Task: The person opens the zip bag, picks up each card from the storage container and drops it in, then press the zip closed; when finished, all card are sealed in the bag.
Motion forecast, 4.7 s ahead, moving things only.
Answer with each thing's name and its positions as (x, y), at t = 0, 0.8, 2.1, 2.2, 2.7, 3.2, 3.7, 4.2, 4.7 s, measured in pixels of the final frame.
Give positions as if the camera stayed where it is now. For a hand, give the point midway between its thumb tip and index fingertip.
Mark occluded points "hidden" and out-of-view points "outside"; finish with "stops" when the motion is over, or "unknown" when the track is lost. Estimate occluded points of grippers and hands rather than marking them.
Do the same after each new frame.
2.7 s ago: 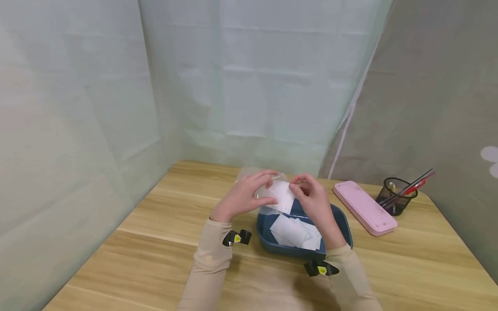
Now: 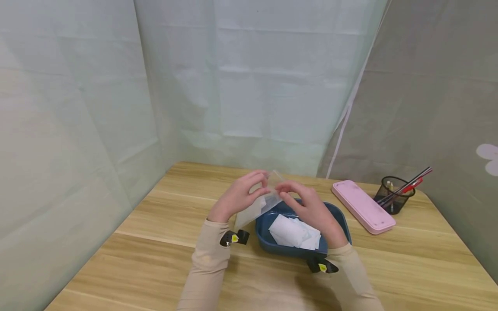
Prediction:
clear plastic zip bag: (259, 201) (262, 203) (259, 205) (259, 206) (258, 209) (259, 212) stops
white paper card: (287, 231) (287, 231) (287, 231) (287, 231) (287, 231) (287, 231) (288, 236) (287, 233) (285, 207)
left hand: (258, 191) (258, 191) (251, 198) (251, 199) (251, 200) stops
right hand: (270, 193) (276, 201) (275, 209) (272, 217) (269, 228) (273, 231) (275, 234) (277, 220) (287, 203)

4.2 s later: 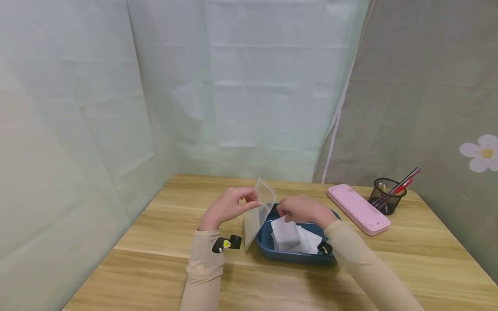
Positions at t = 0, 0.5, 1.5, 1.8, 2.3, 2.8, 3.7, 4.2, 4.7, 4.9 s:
white paper card: (286, 234) (283, 209) (283, 184) (280, 191) (272, 194) (272, 195) (268, 203) hidden hidden hidden
left hand: (250, 206) (249, 205) (253, 203) (254, 204) (255, 204) (256, 203) (259, 204) stops
right hand: (276, 222) (284, 205) (289, 185) (283, 189) (273, 194) (275, 193) (270, 206) (271, 207) (268, 219) (270, 218)

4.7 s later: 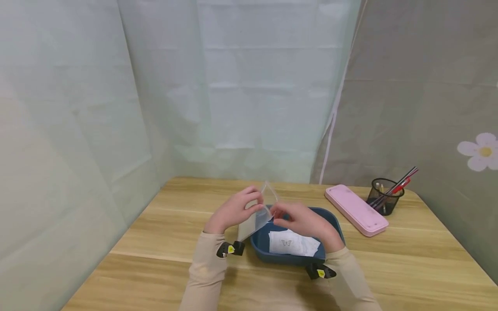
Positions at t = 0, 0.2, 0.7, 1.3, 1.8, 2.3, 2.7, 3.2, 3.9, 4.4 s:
right hand: (263, 221) (265, 220) (267, 221) (267, 221) (268, 225) (268, 226) (271, 216) (280, 213) (282, 238) (281, 236)

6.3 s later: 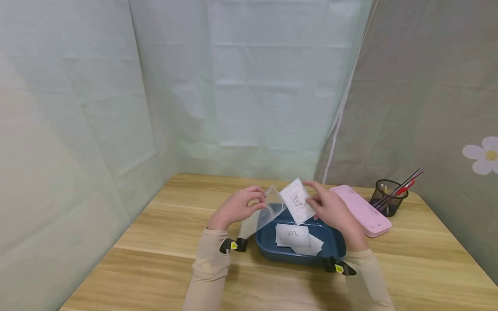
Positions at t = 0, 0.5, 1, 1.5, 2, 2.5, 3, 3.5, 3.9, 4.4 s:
clear plastic zip bag: (260, 214) (260, 214) (260, 214) (260, 213) (262, 211) (257, 203) stops
white paper card: (297, 201) (306, 199) (300, 206) (296, 214) (290, 213) (288, 211) (286, 204) (282, 205) (276, 207) hidden
left hand: (257, 207) (258, 209) (260, 209) (263, 212) (271, 211) (272, 208) (270, 204) (271, 206) (272, 206) (275, 208)
right hand: (297, 192) (305, 189) (298, 196) (290, 203) (286, 199) (282, 198) (284, 200) (281, 200) (278, 202) (272, 206)

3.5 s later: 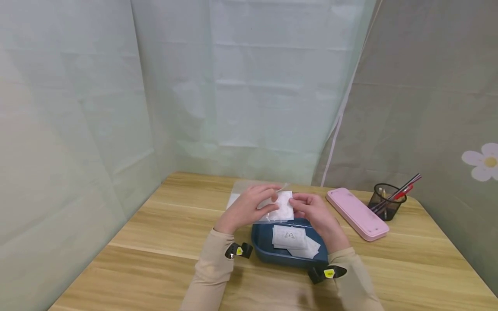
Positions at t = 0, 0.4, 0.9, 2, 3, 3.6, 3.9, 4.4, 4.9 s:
clear plastic zip bag: (254, 200) (251, 200) (253, 200) (261, 214) stops
left hand: (268, 207) (269, 206) (272, 209) (271, 215) (260, 209) (260, 208) (259, 208) (257, 207) (255, 207)
right hand: (278, 201) (275, 203) (269, 206) (271, 219) (274, 201) (286, 198) (285, 203) (276, 222) (279, 233)

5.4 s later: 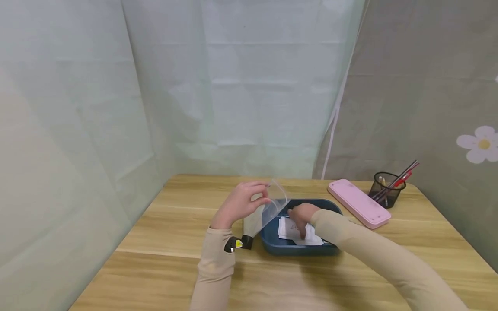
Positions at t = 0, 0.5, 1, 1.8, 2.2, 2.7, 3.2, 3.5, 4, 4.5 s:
white paper card: (295, 228) (294, 229) (288, 205) (301, 188) (309, 184) (309, 180) (308, 177) (307, 180) (304, 181) (294, 192)
right hand: (290, 227) (287, 223) (287, 208) (300, 194) (305, 191) (307, 192) (310, 186) (310, 183) (308, 180) (295, 185)

